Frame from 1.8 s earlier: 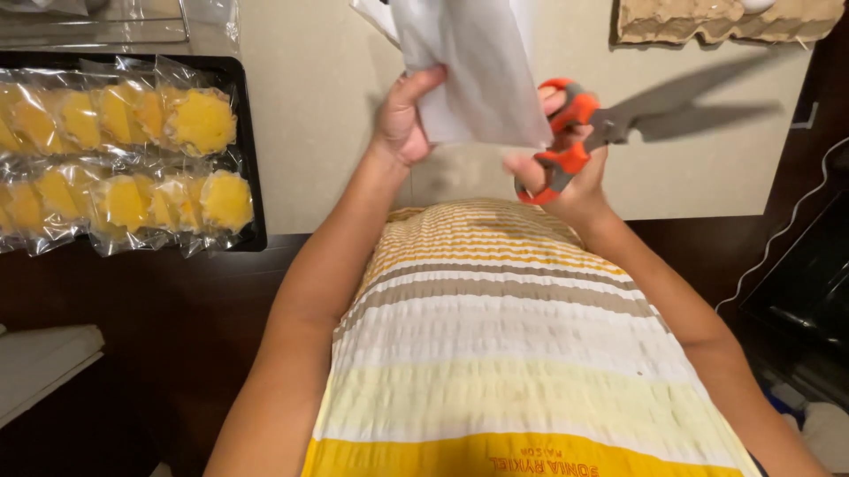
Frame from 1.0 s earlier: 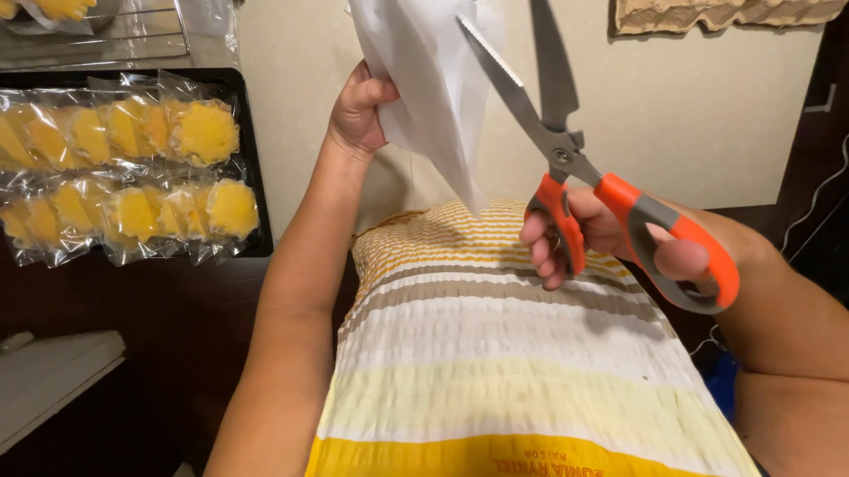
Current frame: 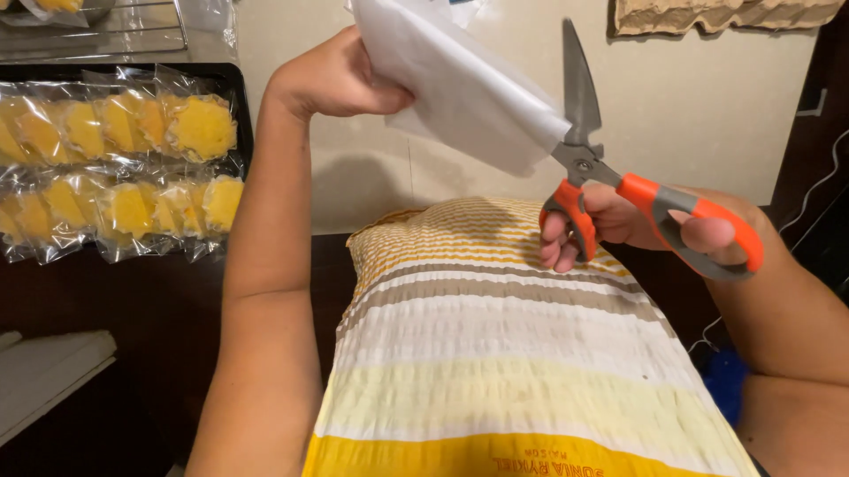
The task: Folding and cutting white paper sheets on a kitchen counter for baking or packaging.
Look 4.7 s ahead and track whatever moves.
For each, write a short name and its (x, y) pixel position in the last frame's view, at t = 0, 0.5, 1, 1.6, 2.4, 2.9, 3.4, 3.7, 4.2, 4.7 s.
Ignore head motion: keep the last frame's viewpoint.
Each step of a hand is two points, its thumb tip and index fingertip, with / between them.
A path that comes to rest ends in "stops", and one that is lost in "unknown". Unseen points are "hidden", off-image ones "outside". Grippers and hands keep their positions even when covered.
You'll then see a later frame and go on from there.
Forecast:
orange and gray scissors: (584, 164) (585, 161) (577, 164) (563, 173) (543, 162) (556, 180) (563, 89) (622, 62) (663, 62) (573, 35)
bunch of white paper sheets: (458, 90) (475, 88) (495, 109) (513, 130) (496, 136) (501, 139) (489, 121) (514, 113) (506, 120) (421, 80)
left hand: (405, 102)/(426, 51) (409, 81)/(422, 42) (432, 110)/(431, 97) (445, 126)/(457, 114) (433, 113)/(453, 98) (441, 121)/(460, 106) (449, 120)/(453, 100) (446, 127)/(453, 111) (436, 135)/(448, 113) (391, 117)/(385, 90)
right hand: (568, 200)/(553, 231) (643, 196)/(585, 222) (636, 210)/(561, 211) (599, 210)/(557, 221) (625, 193)/(549, 215) (601, 230)/(564, 223) (549, 132)/(595, 87) (565, 102)/(589, 68) (605, 90)/(639, 65) (566, 78)/(589, 68)

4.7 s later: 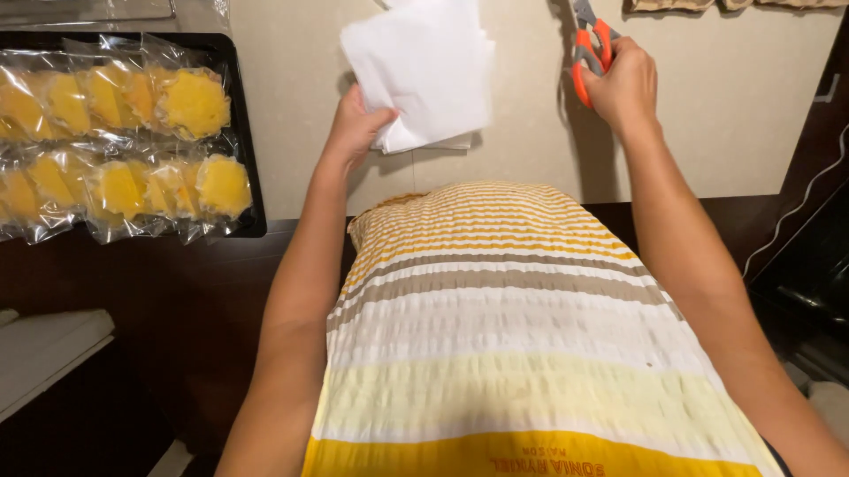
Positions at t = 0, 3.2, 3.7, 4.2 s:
orange and gray scissors: (585, 24) outside stops
bunch of white paper sheets: (424, 73) (429, 21) (428, 30) (428, 30)
left hand: (394, 111)/(387, 83) outside unknown

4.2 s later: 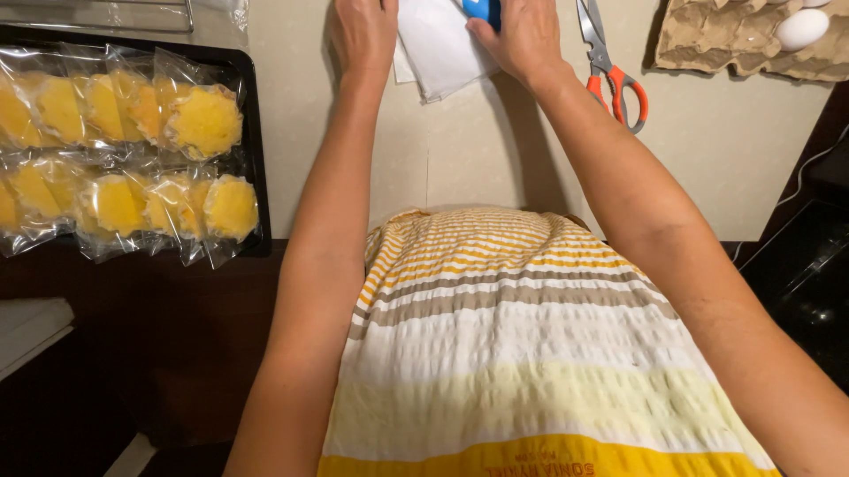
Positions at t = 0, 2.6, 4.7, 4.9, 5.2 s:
bunch of white paper sheets: (444, 50) (440, 75) (444, 79) (446, 82) (446, 89)
left hand: outside (392, 52)/(393, 37) (393, 64)/(379, 53) (390, 78)/(385, 65) (398, 84)/(389, 56)

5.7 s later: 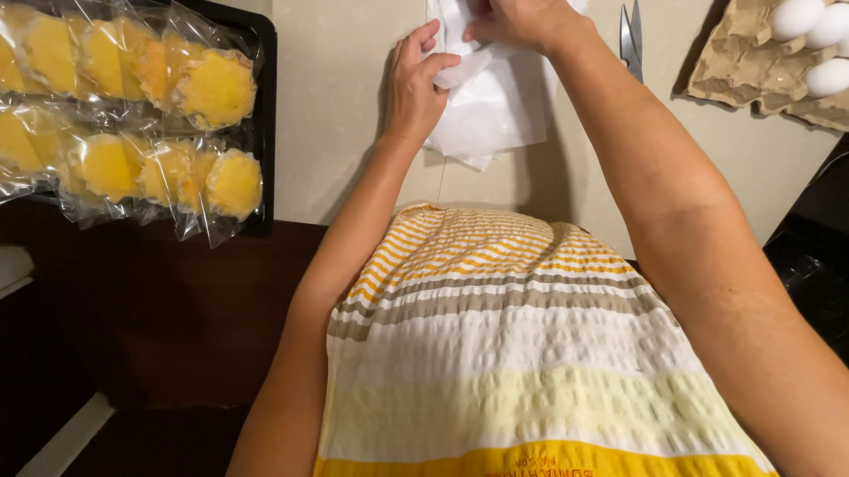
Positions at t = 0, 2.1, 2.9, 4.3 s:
bunch of white paper sheets: (491, 103) (501, 116) (578, 102) (584, 152)
left hand: (446, 84)/(453, 65) (462, 85)/(460, 64) (537, 106)/(535, 78) (553, 141)/(559, 107)

